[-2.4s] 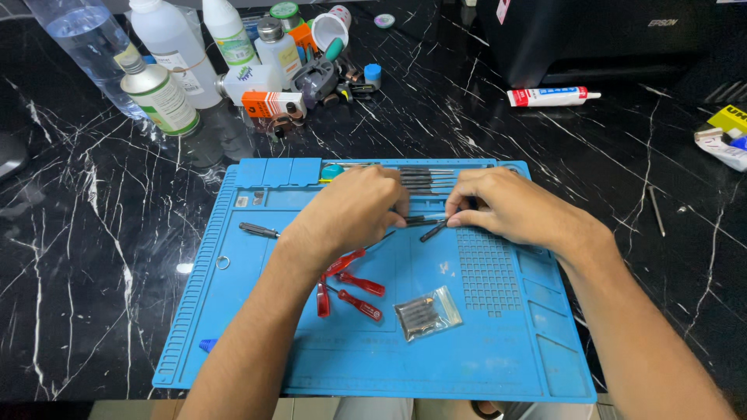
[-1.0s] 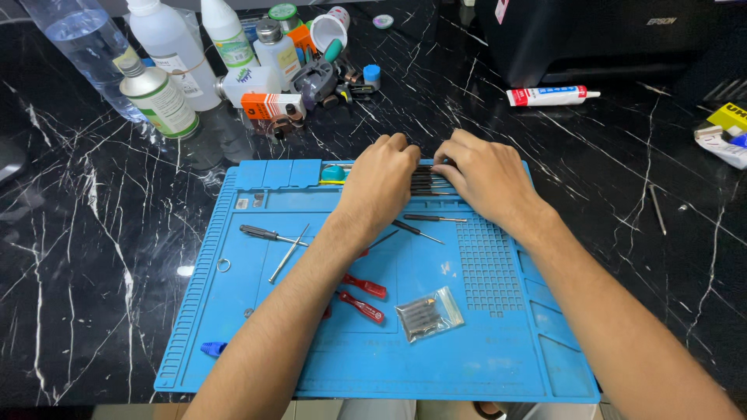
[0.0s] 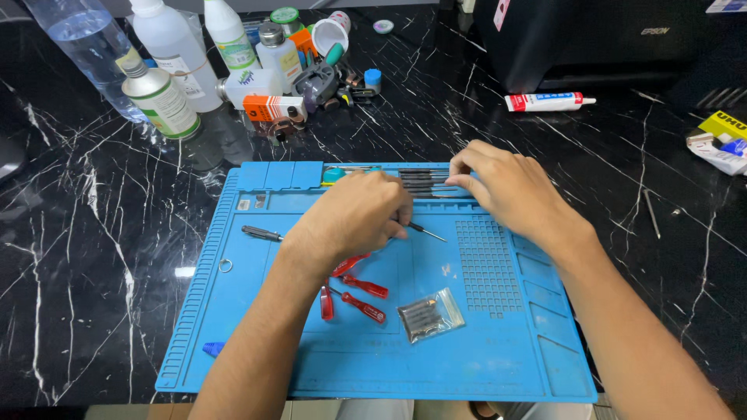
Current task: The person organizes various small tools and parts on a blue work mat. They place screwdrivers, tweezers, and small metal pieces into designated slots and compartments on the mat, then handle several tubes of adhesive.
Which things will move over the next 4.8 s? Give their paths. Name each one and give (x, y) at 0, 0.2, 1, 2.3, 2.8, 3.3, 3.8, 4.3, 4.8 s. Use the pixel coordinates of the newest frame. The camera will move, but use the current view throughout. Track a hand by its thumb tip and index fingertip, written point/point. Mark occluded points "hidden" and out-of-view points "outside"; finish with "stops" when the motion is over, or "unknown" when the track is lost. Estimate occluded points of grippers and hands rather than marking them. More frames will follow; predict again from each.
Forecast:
small black precision screwdriver: (420, 229) (421, 227) (427, 219) (425, 195) (425, 195) (425, 195) hidden hidden hidden
larger dark-handled screwdriver: (271, 236) (271, 236) (271, 236) (303, 244) (276, 234) (365, 175) (441, 175) (425, 183) (425, 183)
left hand: (399, 234)/(400, 223) (404, 231)/(401, 225) (404, 219)/(405, 203) (283, 223)/(299, 223) (249, 236)/(268, 229) (333, 215)/(362, 187) (433, 181)/(434, 172) (297, 245)/(281, 243) (280, 250)/(273, 248)
right hand: (453, 180)/(457, 181) (440, 171)/(446, 173) (440, 174)/(445, 172) (445, 183)/(446, 177) (454, 183)/(454, 177) (471, 165)/(473, 163) (458, 181)/(454, 171) (445, 184)/(441, 180) (456, 176)/(454, 171)

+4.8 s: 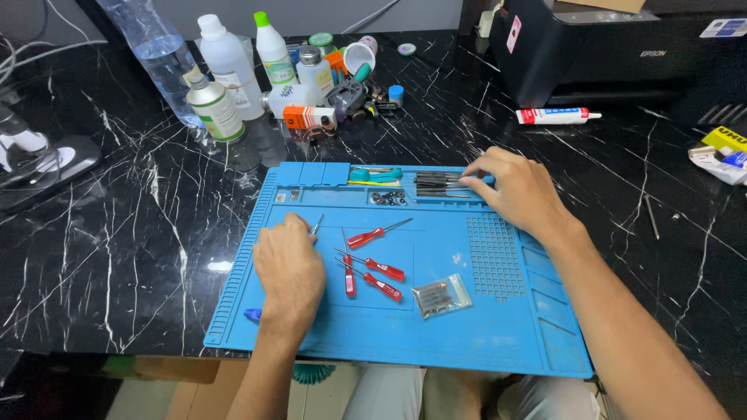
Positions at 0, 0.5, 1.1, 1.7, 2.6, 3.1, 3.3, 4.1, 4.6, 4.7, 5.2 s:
thin silver metal tool: (315, 230) (463, 183) (438, 190) (437, 191) (437, 191) hidden hidden hidden hidden hidden hidden
red-handled screwdriver: (381, 268) (381, 268) (381, 268) (369, 267) (476, 183) (465, 189) stops
left hand: (309, 239)/(304, 237) (420, 203)/(446, 179) (376, 229)/(384, 220) (355, 266)/(358, 264) (415, 173)/(424, 170) (417, 190)/(425, 177) (417, 191)/(425, 178) (402, 185)/(423, 168) (409, 190)/(417, 167) (413, 192)/(419, 171) (416, 183)/(422, 168)
right hand: (467, 178)/(466, 174) (479, 171)/(478, 169) (451, 192)/(450, 188) (386, 273)/(391, 271) (499, 187)/(494, 177) (486, 193)/(480, 186) stops

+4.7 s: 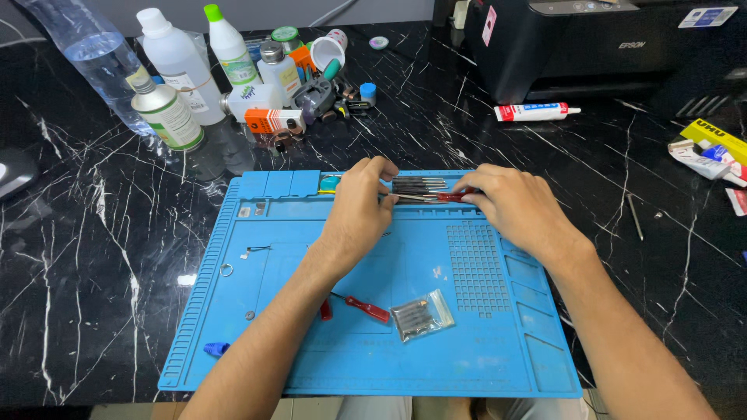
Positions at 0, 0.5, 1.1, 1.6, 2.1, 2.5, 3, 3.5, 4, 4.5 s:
red-handled screwdriver: hidden hidden (361, 244) (456, 180) (455, 186) (457, 186) (452, 190) (449, 189) (454, 191) (455, 192)
left hand: (389, 200)/(396, 177) (393, 190)/(399, 173) (352, 250)/(353, 241) (450, 165)/(448, 160) (403, 198)/(410, 193) (404, 193)/(415, 183) (419, 199)/(422, 193) (417, 194)/(419, 190) (408, 197)/(421, 188) (408, 198)/(424, 184)
right hand: (469, 195)/(458, 189) (468, 195)/(455, 193) (449, 197)/(445, 196) (454, 192)/(452, 168) (465, 186)/(456, 180) (470, 187)/(460, 182) (467, 191)/(449, 190) (463, 191)/(453, 186) (472, 192)/(457, 188) (472, 187)/(451, 188)

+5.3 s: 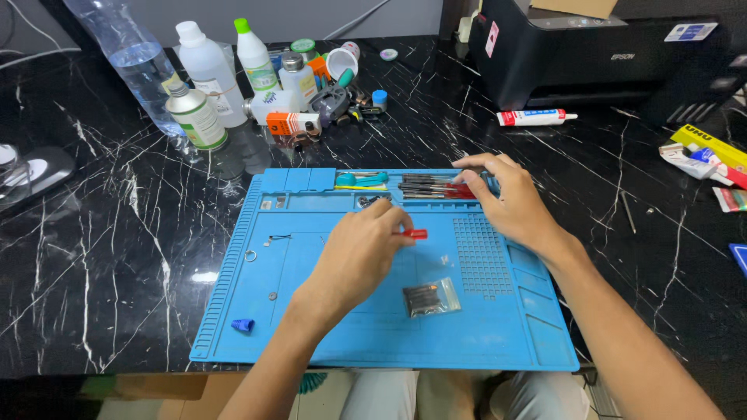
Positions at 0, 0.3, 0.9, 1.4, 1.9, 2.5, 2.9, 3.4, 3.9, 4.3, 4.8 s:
red-handled screwdriver: (409, 234) (459, 181) (465, 176) (464, 178) (463, 180) (460, 183) (460, 182) (458, 184) (456, 183) (452, 184) (459, 181)
left hand: (410, 241)/(405, 232) (455, 188)/(454, 171) (426, 192)/(429, 184) (423, 193)/(427, 183) (423, 197)/(425, 183) (425, 196)/(427, 183) (425, 197)/(425, 183) (429, 199)/(427, 185) (429, 198)/(431, 188) (434, 205)/(439, 194) (435, 205)/(436, 178)
right hand: (464, 174)/(453, 167) (458, 179)/(454, 164) (474, 179)/(469, 173) (472, 176)/(466, 177) (473, 177)/(466, 177) (478, 183)/(464, 182) (479, 180)/(461, 180) (472, 180)/(459, 180) (472, 180)/(459, 179) (472, 188)/(456, 191) (479, 186)/(457, 185)

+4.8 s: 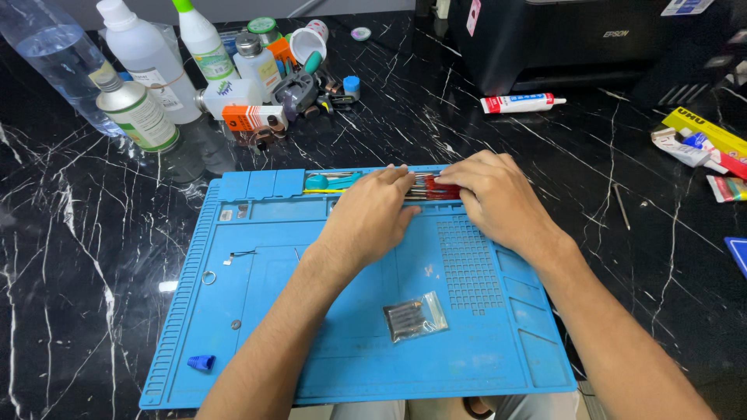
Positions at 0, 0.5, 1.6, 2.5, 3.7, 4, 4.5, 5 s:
red-handled screwdriver: hidden hidden (370, 246) (430, 170) stops
left hand: (414, 208)/(414, 177) (429, 236)/(407, 186) (370, 259)/(369, 258) (395, 182)/(401, 173) (406, 185)/(398, 184) (408, 186)/(396, 179) (414, 191)/(411, 178) (419, 199)/(429, 184)
right hand: (462, 185)/(438, 184) (458, 194)/(427, 187) (485, 164)/(461, 154) (446, 170)/(442, 167) (457, 172)/(447, 169) (461, 172)/(442, 178) (465, 175)/(443, 178) (473, 189)/(445, 187)

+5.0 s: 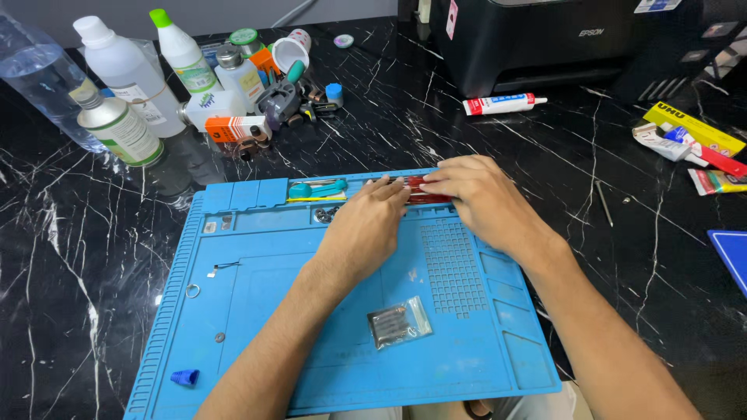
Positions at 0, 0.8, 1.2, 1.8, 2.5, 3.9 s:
left hand: (402, 207)/(412, 191) (368, 201)/(370, 193) (395, 193)/(397, 181) (386, 205)/(387, 195) (384, 198)/(387, 189) (385, 197)/(392, 196)
right hand: (455, 195)/(427, 194) (428, 195)/(426, 193) (427, 179)/(427, 175) (428, 197)/(427, 194) (442, 187)/(429, 189) (435, 200)/(416, 198)

